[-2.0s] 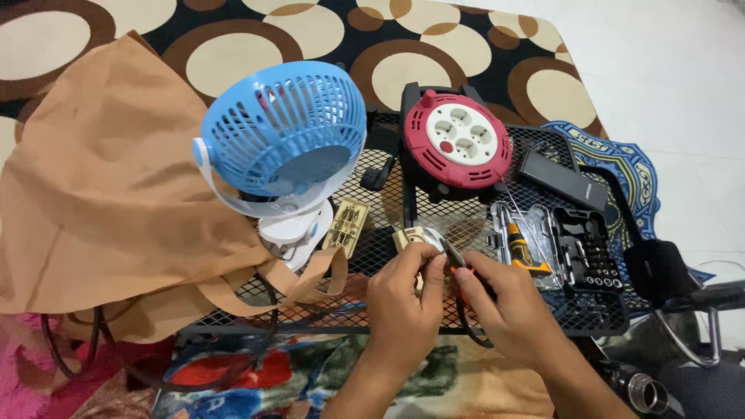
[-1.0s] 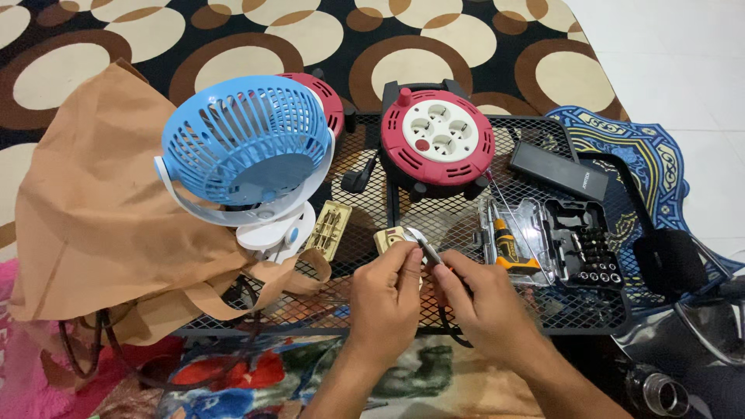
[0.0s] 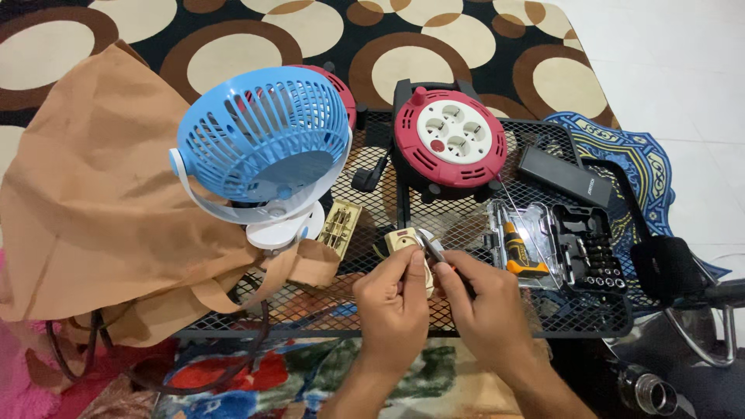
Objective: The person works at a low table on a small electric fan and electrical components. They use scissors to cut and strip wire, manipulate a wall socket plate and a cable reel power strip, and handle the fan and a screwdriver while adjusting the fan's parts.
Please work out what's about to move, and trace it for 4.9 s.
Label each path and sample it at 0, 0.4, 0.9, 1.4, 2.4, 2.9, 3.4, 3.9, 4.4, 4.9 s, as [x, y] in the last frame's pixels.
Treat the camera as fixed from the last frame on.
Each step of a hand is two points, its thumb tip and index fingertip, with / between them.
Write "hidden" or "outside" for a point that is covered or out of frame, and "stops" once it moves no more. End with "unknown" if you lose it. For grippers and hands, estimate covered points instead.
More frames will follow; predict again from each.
orange-handled pliers: [436, 255] [435, 252] [431, 254] [434, 258] [457, 239] stops
black-handled scissors: [431, 253] [431, 253] [431, 253] [431, 253] [431, 253] [418, 276] [459, 316] [426, 346] [490, 338] [500, 333]
short thin wire: [421, 248] [418, 245] [411, 248] [408, 247] [405, 246] [381, 253] [376, 249] [394, 255] [444, 267] [440, 269]
left hand: [419, 253]/[423, 257] [417, 250]/[426, 251] [411, 255]/[413, 249] [404, 255]/[408, 251] [403, 248]/[402, 247] [377, 253]/[386, 263] [369, 252]/[385, 260] [391, 262]/[392, 257] [447, 278]/[443, 266] [441, 281]/[439, 267]
right hand: [439, 266]/[438, 258] [439, 264]/[436, 258] [434, 267]/[432, 259] [431, 272]/[428, 263] [451, 281]/[456, 250] [456, 316]/[464, 251] [531, 356]/[521, 285] [463, 371]/[453, 303] [484, 368]/[450, 295] [481, 356]/[441, 290]

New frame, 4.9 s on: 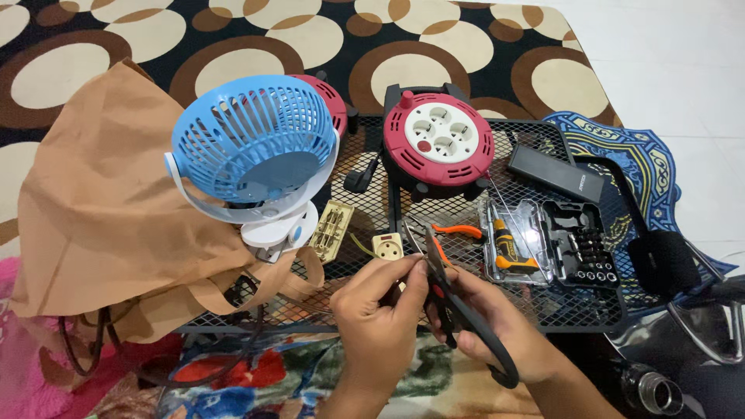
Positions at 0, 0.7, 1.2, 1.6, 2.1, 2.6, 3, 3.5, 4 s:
black-handled scissors: [452, 300] [444, 297] [441, 291] [442, 287] [445, 287] [448, 288] [444, 288] [441, 254] [426, 249]
short thin wire: [420, 257] [408, 255] [398, 250] [396, 243] [401, 242] [411, 244] [403, 244] [341, 233] [372, 253]
left hand: [421, 269]/[420, 256] [407, 265]/[407, 254] [397, 259]/[395, 249] [394, 251]/[392, 241] [400, 250]/[398, 243] [410, 251]/[408, 245] [403, 253]/[401, 244] [344, 239]/[342, 235] [371, 261]/[370, 254]
right hand: [462, 341]/[428, 281] [428, 330]/[416, 283] [422, 323]/[409, 272] [422, 317]/[408, 267] [429, 317]/[414, 266] [432, 320]/[419, 263] [424, 317]/[415, 274] [434, 290]/[434, 244] [424, 272]/[414, 245]

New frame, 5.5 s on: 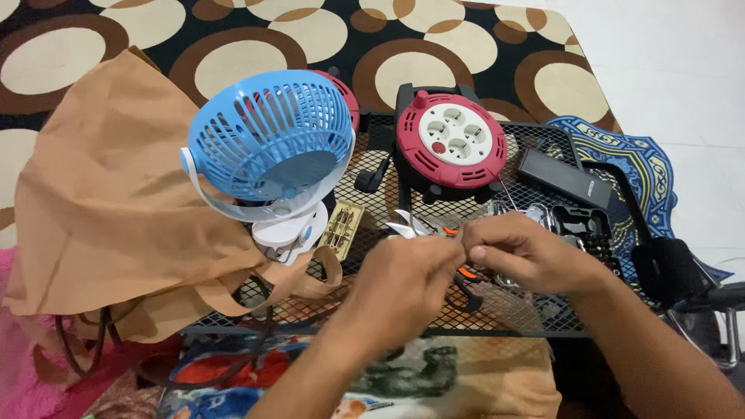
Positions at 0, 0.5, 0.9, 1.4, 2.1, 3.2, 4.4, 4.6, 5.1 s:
orange-handled pliers: [458, 247] [458, 247] [458, 247] [455, 239] [469, 227] [412, 266] [418, 242] [425, 236] [412, 233]
short thin wire: [461, 241] [404, 219] [392, 221] [384, 223] [387, 225] [381, 230] [400, 234] stops
left hand: [455, 266]/[450, 264] [404, 227]/[401, 231] [391, 223]/[391, 227] [380, 231]/[386, 226] [384, 230]/[388, 228] [379, 235]/[377, 233] [407, 243]/[398, 250] [407, 234]/[410, 243] [406, 237]/[408, 251]
right hand: [469, 257]/[485, 265] [473, 246]/[471, 228] [458, 264]/[459, 251] [455, 249]/[467, 228] [456, 237]/[466, 221] [413, 272]/[420, 266] [418, 251]/[423, 248] [422, 245]/[428, 246] [413, 242]/[417, 247]

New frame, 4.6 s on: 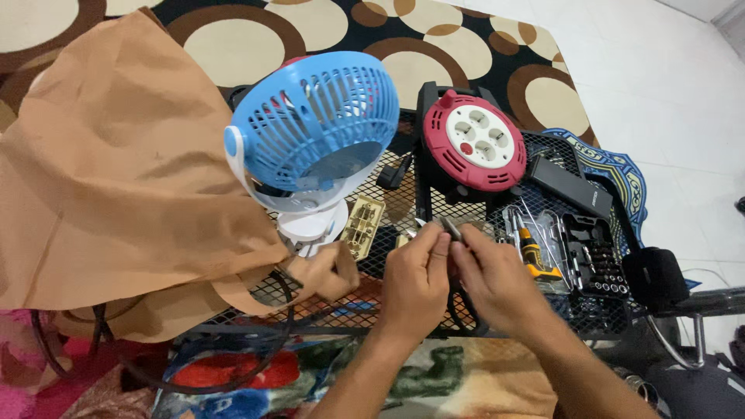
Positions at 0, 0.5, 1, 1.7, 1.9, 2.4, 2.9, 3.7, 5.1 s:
orange-handled pliers: [455, 236] [443, 232] [447, 230] [481, 221] [473, 230] [486, 229] [506, 252] [494, 231] [494, 231]
short thin wire: [445, 232] [437, 234] [443, 233] [422, 231] [423, 230] [439, 240] [431, 234] [460, 249] [467, 247]
left hand: [447, 233]/[446, 242] [441, 236]/[439, 250] [445, 237]/[443, 247] [429, 231]/[429, 240] [429, 232]/[431, 240] [445, 245]/[444, 248] [435, 238]/[430, 237] [458, 258]/[452, 261] [462, 257]/[468, 247]
right hand: [452, 245]/[456, 246] [445, 241]/[445, 247] [450, 239]/[451, 243] [478, 229]/[481, 234] [473, 240]/[473, 226] [484, 243]/[480, 212] [503, 246]/[496, 227] [466, 265]/[474, 244] [476, 240]/[485, 258]

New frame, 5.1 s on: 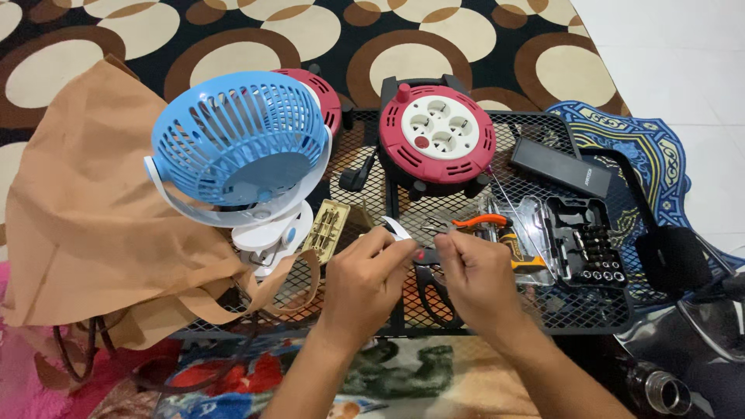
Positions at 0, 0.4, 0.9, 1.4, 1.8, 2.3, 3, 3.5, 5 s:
short thin wire: [421, 244] [402, 246] [411, 252] [401, 254] [396, 249] [405, 252] [403, 248] [412, 250] [421, 261]
left hand: [409, 255]/[414, 245] [394, 253]/[395, 244] [400, 260]/[399, 251] [397, 256]/[398, 247] [393, 257]/[393, 247] [399, 259]/[395, 250] [395, 256]/[395, 246] [398, 256]/[398, 247] [408, 267]/[405, 256]
right hand: [435, 235]/[451, 253] [407, 251]/[409, 244] [424, 245]/[431, 264] [407, 261]/[412, 252] [443, 244]/[443, 261] [412, 254]/[417, 251] [413, 256]/[421, 245] [421, 247]/[432, 260] [437, 260]/[444, 261]

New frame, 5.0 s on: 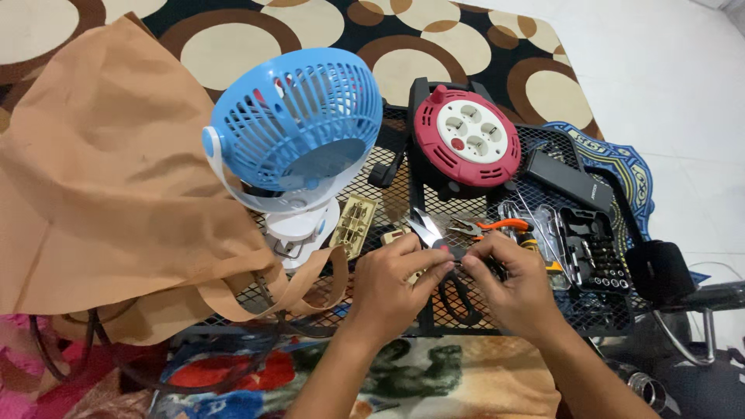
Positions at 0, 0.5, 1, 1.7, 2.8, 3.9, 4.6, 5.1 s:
short thin wire: [456, 261] [476, 259] [481, 262] [462, 254] [441, 256] [434, 253] [442, 257] [439, 261]
left hand: [451, 266]/[446, 255] [470, 265]/[462, 257] [483, 275]/[473, 254] [462, 262]/[457, 255] [432, 263]/[431, 253] [429, 261]/[427, 250] [431, 263]/[430, 251] [432, 268]/[430, 256]
right hand: [467, 261]/[473, 262] [484, 273]/[499, 245] [484, 267]/[492, 257] [460, 288]/[479, 255] [456, 281]/[472, 244] [501, 226]/[485, 249] [457, 252]/[461, 256] [445, 267]/[448, 256]

